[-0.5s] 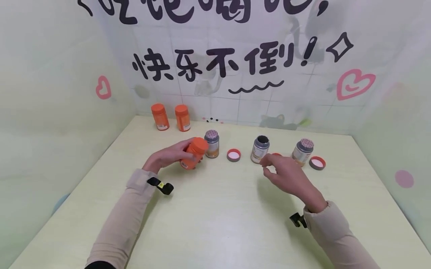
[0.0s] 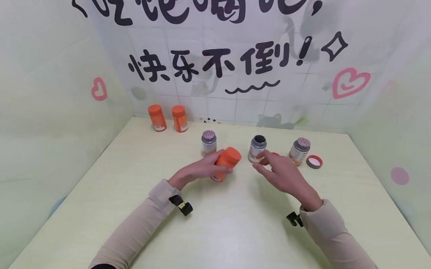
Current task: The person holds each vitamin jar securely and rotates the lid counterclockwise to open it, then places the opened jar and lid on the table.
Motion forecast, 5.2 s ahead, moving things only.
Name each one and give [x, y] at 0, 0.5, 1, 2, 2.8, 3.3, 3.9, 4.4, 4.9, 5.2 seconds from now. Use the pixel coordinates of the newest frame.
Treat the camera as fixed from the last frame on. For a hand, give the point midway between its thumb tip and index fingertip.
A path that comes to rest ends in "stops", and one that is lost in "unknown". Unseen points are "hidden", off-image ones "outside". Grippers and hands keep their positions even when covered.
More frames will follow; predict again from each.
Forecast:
orange vitamin jar: [224, 167] [251, 174] [252, 178] stops
orange jar lid: [232, 155] [259, 165] [258, 169] [259, 172] stops
left hand: [226, 164] [254, 178] [252, 181] stops
right hand: [249, 163] [250, 169] [251, 174] [254, 178] [251, 178] [256, 182] [252, 177] [248, 175] [256, 180] [248, 176]

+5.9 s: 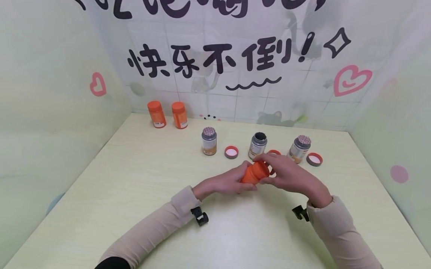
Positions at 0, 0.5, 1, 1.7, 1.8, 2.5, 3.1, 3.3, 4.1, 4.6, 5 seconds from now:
orange vitamin jar: [251, 176] [234, 170] [205, 163] [204, 166] stops
orange jar lid: [261, 170] [262, 162] [247, 162] [230, 172] stops
orange vitamin jar: [158, 117] [158, 117] [158, 117] [158, 117] [158, 117] [158, 117] [158, 116] [159, 116] [161, 153] [180, 186] [220, 196]
orange jar lid: [154, 105] [154, 105] [154, 105] [154, 105] [154, 105] [154, 105] [155, 105] [155, 106] [166, 140] [190, 177] [231, 186]
left hand: [250, 180] [234, 171] [205, 161] [203, 165] [201, 166] [153, 123] [149, 112] [152, 113] [162, 151] [180, 188] [222, 196]
right hand: [251, 172] [251, 164] [237, 164] [221, 173] [222, 174] [222, 174] [223, 175] [224, 175] [226, 172] [240, 173] [249, 173]

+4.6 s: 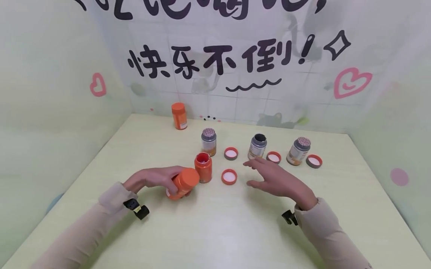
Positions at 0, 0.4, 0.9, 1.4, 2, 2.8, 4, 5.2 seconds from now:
orange vitamin jar: [180, 187] [220, 197] [252, 187] stops
orange jar lid: [190, 178] [231, 188] [261, 175] [262, 174] [262, 175] [265, 178] stops
left hand: [180, 189] [222, 198] [252, 189] [253, 187] [253, 187] stops
right hand: [240, 174] [249, 174] [256, 181] [256, 180] [256, 180] [251, 183] [252, 180] [255, 182]

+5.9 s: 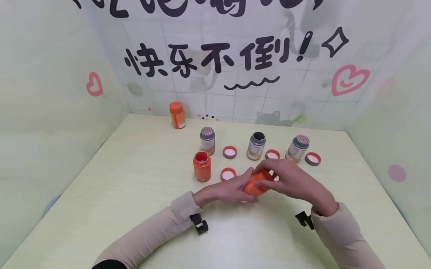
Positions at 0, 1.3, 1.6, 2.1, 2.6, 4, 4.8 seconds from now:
orange vitamin jar: [253, 187] [256, 186] [262, 169] stops
orange jar lid: [265, 178] [273, 177] [283, 165] [289, 161] [288, 162] [276, 177] [276, 179]
left hand: [254, 188] [255, 188] [262, 171] [258, 166] [255, 168] [174, 114] [166, 110]
right hand: [251, 180] [261, 179] [272, 171] [280, 164] [278, 163] [266, 177] [264, 178]

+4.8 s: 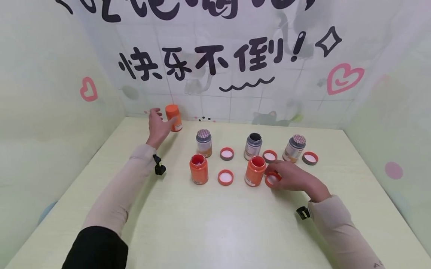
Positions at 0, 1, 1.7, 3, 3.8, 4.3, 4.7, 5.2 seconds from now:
orange vitamin jar: [174, 120] [172, 132] [168, 179] [262, 203] [258, 201] [256, 198] [255, 191] [251, 186]
orange jar lid: [172, 109] [170, 119] [176, 168] [274, 188] [267, 188] [267, 187] [265, 181] [263, 178]
left hand: [162, 113] [168, 124] [164, 179] [267, 198] [266, 202] [263, 200] [259, 194] [256, 189]
right hand: [261, 179] [265, 178] [269, 166] [255, 183] [261, 194] [257, 194] [261, 188] [255, 184]

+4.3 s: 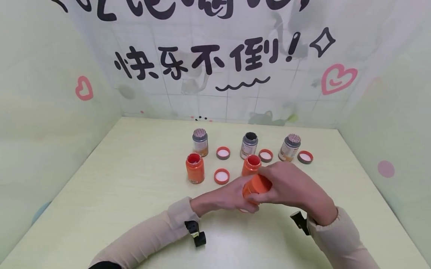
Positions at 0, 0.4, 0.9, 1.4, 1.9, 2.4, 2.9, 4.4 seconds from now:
orange vitamin jar: [251, 196] [249, 189] stops
orange jar lid: [261, 185] [258, 179] stops
left hand: [258, 198] [254, 193] [251, 188] [252, 188] stops
right hand: [252, 192] [256, 186] [251, 182] stops

